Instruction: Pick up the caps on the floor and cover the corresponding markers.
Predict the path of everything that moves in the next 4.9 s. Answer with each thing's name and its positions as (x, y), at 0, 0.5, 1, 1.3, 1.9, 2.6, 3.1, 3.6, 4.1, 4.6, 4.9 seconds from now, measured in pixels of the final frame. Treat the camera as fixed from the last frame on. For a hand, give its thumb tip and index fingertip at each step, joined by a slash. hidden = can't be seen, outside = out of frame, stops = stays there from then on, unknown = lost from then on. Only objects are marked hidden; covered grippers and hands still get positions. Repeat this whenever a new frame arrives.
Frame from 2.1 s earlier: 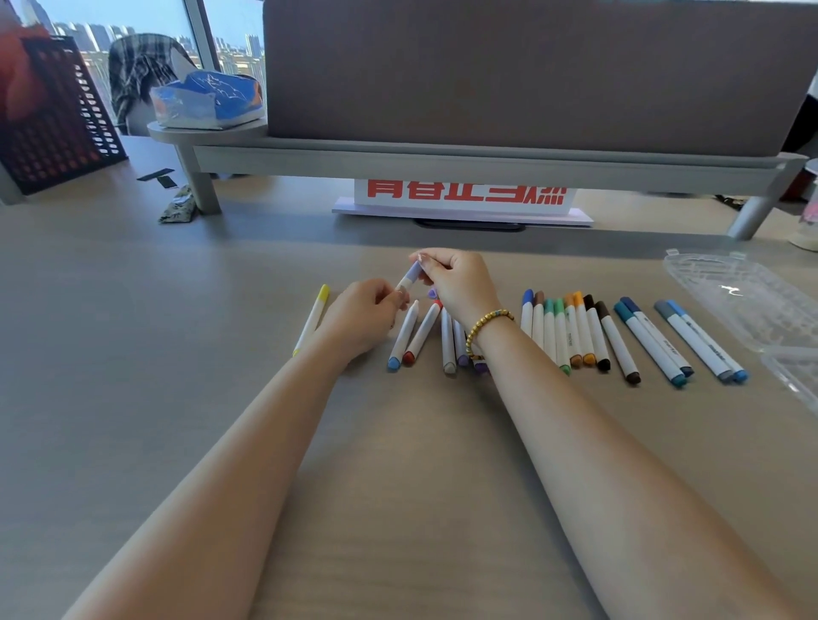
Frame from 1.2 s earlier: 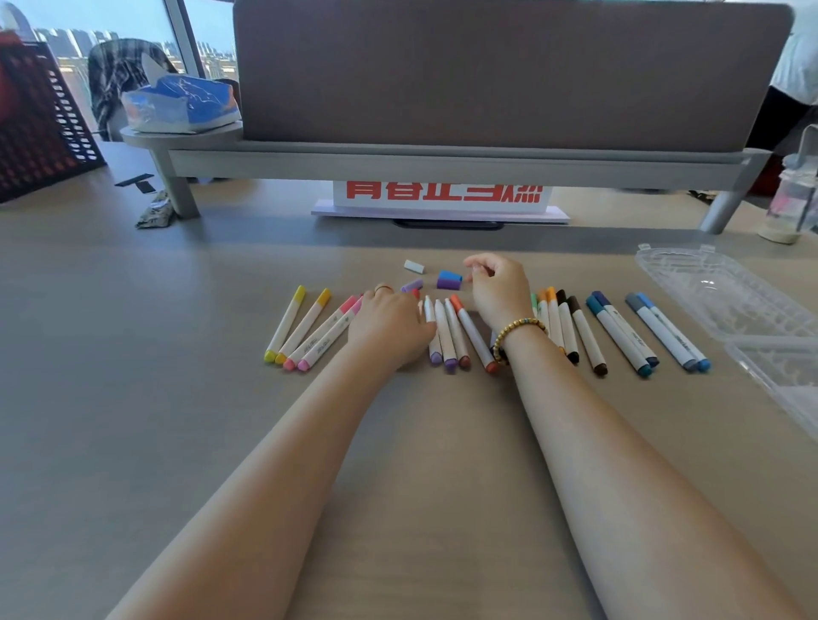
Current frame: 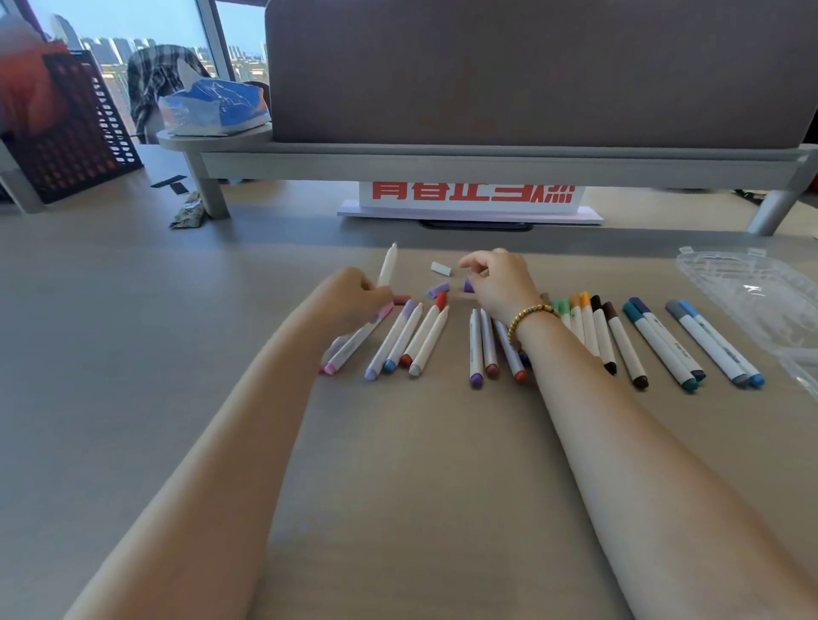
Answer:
light purple marker: (382, 284) (375, 292) (401, 292) (405, 298) (400, 287) (384, 329) (379, 341) stops
light purple cap: (438, 290) (435, 290) (441, 258) (441, 264) (417, 268) hidden hidden hidden hidden hidden hidden
dark purple marker: (476, 349) (476, 349) (476, 349) (476, 349) (476, 349) (476, 349) (462, 347) (451, 307) (454, 314) (460, 303) (470, 300)
dark purple cap: (469, 288) (469, 288) (469, 288) (469, 288) (469, 288) (469, 288) (469, 288) (469, 291) (493, 271) (481, 274) (478, 278)
left hand: (389, 289)/(379, 311) (383, 300)/(379, 319) (398, 293)/(403, 315) (398, 303)/(405, 319) (401, 282)/(391, 328) (389, 297)/(373, 318) (455, 338)/(450, 331) (452, 304)/(442, 320) (463, 301)/(458, 310) (459, 297)/(459, 327) (469, 302)/(466, 330)
right hand: (471, 266)/(461, 257) (433, 281)/(443, 280) (456, 250)/(441, 253) (456, 252)/(440, 257) (427, 255)/(412, 258) (482, 272)/(465, 273) (504, 272)/(490, 270) (475, 283)/(480, 278) (509, 256)/(486, 263) (489, 261)/(468, 271) (484, 262)/(463, 274)

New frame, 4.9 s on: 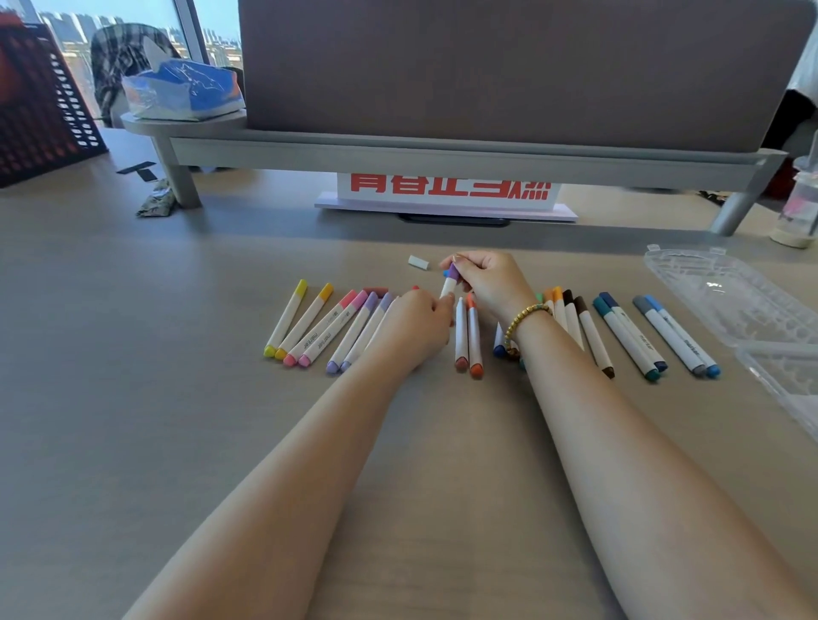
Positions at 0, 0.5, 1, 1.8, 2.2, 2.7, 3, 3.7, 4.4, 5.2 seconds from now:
dark purple marker: (445, 293) (420, 321) (361, 303) (352, 324) hidden hidden hidden hidden hidden hidden
reddish-brown marker: (461, 334) (461, 334) (461, 334) (461, 334) (461, 334) (461, 334) (461, 334) (479, 335) (467, 337) (443, 286)
reddish-brown cap: (376, 290) (376, 290) (376, 290) (376, 290) (380, 290) (387, 278) (396, 279) (411, 283) (401, 281) (393, 287)
left hand: (445, 295)/(442, 323) (430, 302)/(414, 308) (378, 291)/(357, 313) (354, 280)/(357, 287) (363, 285)/(375, 272) (384, 274)/(377, 274) (397, 277)/(391, 279) (409, 292)/(408, 286) (402, 291)/(405, 281) (389, 288)/(394, 284)
right hand: (460, 256)/(439, 268) (469, 260)/(451, 261) (456, 263)/(440, 262) (484, 254)/(466, 258) (517, 261)/(501, 259) (468, 270)/(461, 276) (414, 307)/(421, 310) (475, 305)/(496, 312) (479, 296)/(471, 310) (448, 281)/(446, 285)

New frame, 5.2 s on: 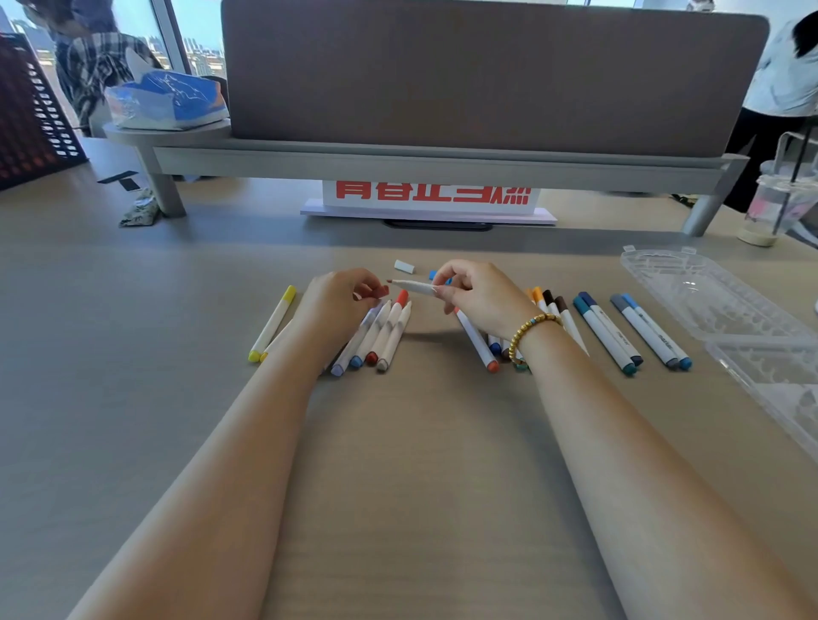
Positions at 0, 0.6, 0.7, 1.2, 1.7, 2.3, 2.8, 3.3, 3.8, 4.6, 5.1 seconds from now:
reddish-brown marker: (428, 289) (433, 292) (432, 288) (431, 290) (451, 313) (424, 325) stops
reddish-brown cap: (380, 290) (397, 293) (396, 281) (400, 279) hidden hidden hidden hidden hidden hidden hidden
light grey marker: (395, 336) (395, 336) (395, 336) (395, 336) (396, 335) (381, 291) (370, 282) (405, 286) (417, 285) (421, 282) (408, 323)
light grey cap: (404, 266) (404, 266) (404, 266) (404, 266) (404, 266) (404, 266) (402, 262) (450, 262) (455, 266) (434, 266) hidden
left hand: (376, 292)/(381, 287) (399, 290)/(402, 285) (394, 273)/(397, 278) (385, 257)/(398, 272) (406, 305)/(389, 312) (381, 282)/(360, 299) (375, 272)/(368, 294) (406, 275)/(407, 301) (423, 279)/(427, 304) (421, 277)/(422, 310) (414, 300)/(393, 288)
right hand: (433, 284)/(431, 287) (438, 284)/(430, 286) (440, 280)/(429, 283) (437, 281)/(430, 294) (443, 299)/(451, 312) (435, 256)/(430, 259) (408, 257)/(415, 253) (467, 253)/(452, 251) (470, 258)/(452, 257) (445, 260)/(429, 257) (469, 277)/(455, 278)

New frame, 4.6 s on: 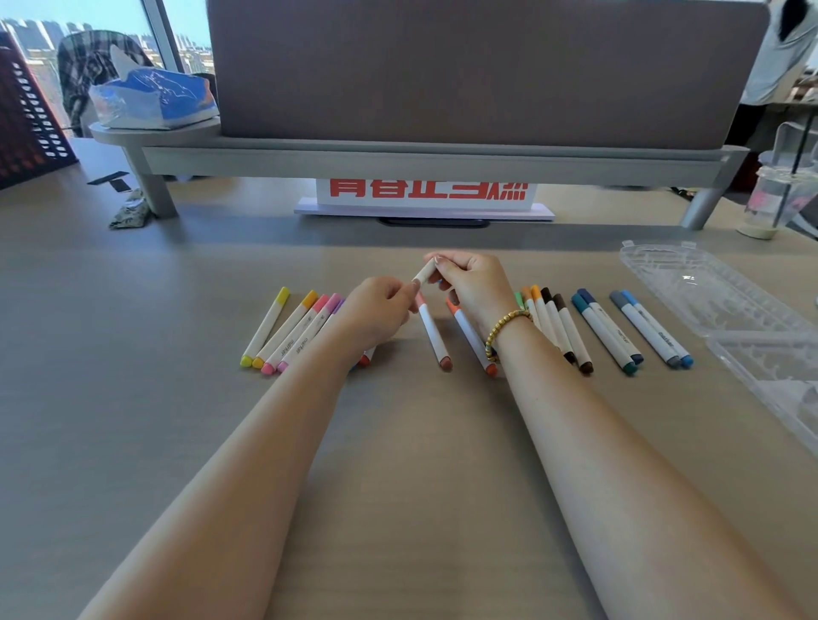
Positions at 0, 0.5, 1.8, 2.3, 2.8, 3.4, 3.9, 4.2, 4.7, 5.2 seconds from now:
light grey marker: (415, 283) (403, 324) hidden (448, 338) stops
blue marker: (364, 337) (364, 337) (364, 337) (364, 337) (364, 337) (364, 337) (366, 322) (394, 284) (422, 303) (423, 304)
blue cap: (435, 275) (435, 275) (435, 275) (435, 275) (435, 275) (434, 274) (428, 280) (448, 265) (477, 272) (475, 277)
orange-red marker: (472, 337) (472, 337) hidden (422, 348) stops
left hand: (416, 277)/(417, 311) (409, 300)/(388, 289) (444, 316)/(435, 308) (400, 293)/(416, 291) (301, 295)/(309, 298) (370, 292)/(358, 296) (376, 299)/(355, 319) (398, 264)/(392, 279) (422, 294)/(440, 319) (424, 293)/(436, 310)
right hand: (441, 259)/(424, 256) (465, 276)/(451, 277) (522, 285)/(512, 311) (498, 285)/(481, 287) (425, 295)/(410, 300) (443, 273)/(442, 258) (436, 272)/(445, 269) (460, 253)/(445, 256) (492, 256)/(474, 264) (478, 257)/(457, 274)

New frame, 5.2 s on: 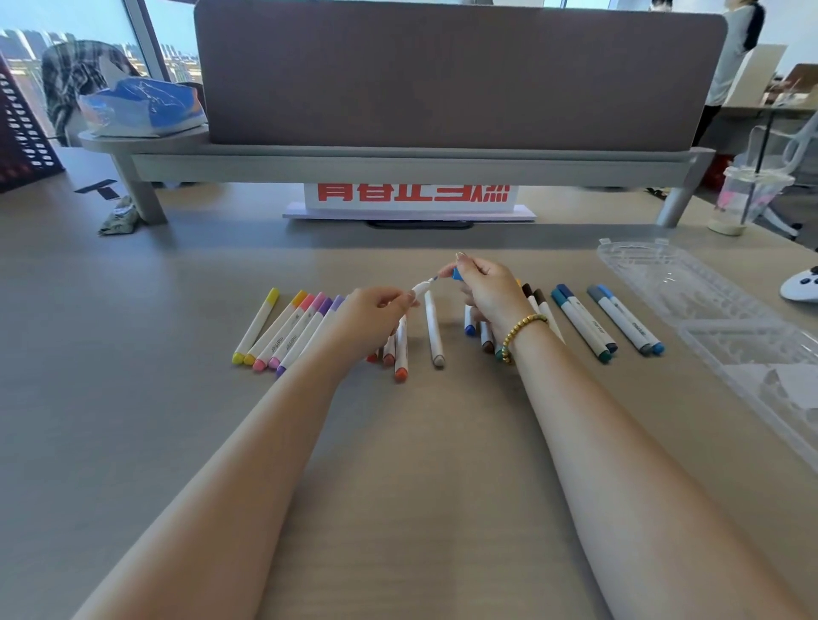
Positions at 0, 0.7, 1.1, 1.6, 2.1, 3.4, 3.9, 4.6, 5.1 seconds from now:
blue marker: (408, 299) (425, 299) (424, 297) (438, 306) (493, 297) hidden hidden (410, 332) (410, 332)
blue cap: (458, 274) (458, 279) (444, 282) (457, 291) hidden hidden hidden hidden hidden
royal blue marker: (469, 314) (469, 314) (469, 314) (469, 314) hidden (477, 299) (444, 302) (421, 326) (421, 326)
pair of light blue markers: (625, 320) (625, 320) (625, 320) (625, 320) (644, 334) (596, 308) (466, 305) hidden hidden
left hand: (409, 289)/(421, 306) (423, 291)/(430, 300) (425, 290)/(433, 309) (438, 291)/(444, 318) (490, 289)/(500, 302) (466, 301)/(453, 291) (432, 298)/(418, 308) (340, 306)/(322, 303) (441, 302)/(431, 286)
right hand: (460, 254)/(441, 271) (469, 256)/(446, 276) (454, 264)/(434, 270) (469, 272)/(449, 276) (585, 285)/(568, 294) (601, 307)/(606, 304) (469, 296)/(473, 304) (432, 308)/(434, 303) (595, 291)/(592, 283)

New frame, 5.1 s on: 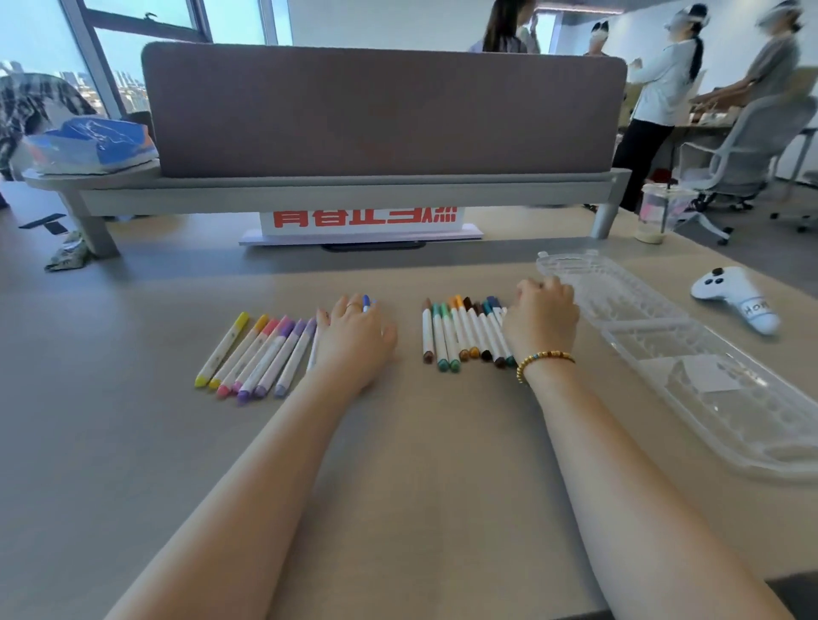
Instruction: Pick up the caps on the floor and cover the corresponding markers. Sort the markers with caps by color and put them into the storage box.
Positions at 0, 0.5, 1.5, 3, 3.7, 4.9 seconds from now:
clear plastic storage box: (656, 332) (655, 330) (512, 271) (390, 281) (393, 306) (390, 307)
yellow marker: (222, 349) (222, 349) (222, 349) hidden hidden (204, 390)
golden yellow marker: (239, 352) (239, 352) (239, 352) hidden hidden (218, 394)
left hand: (387, 320)/(379, 304) (422, 317)/(418, 305) (387, 266)/(414, 248) (252, 313)/(274, 310) (232, 336)/(260, 316) (228, 375)/(199, 390)
right hand: (525, 301)/(523, 294) (580, 319)/(583, 305) (463, 279)/(452, 279) (382, 311)/(347, 303) (379, 333)/(347, 323) (280, 356)/(261, 363)

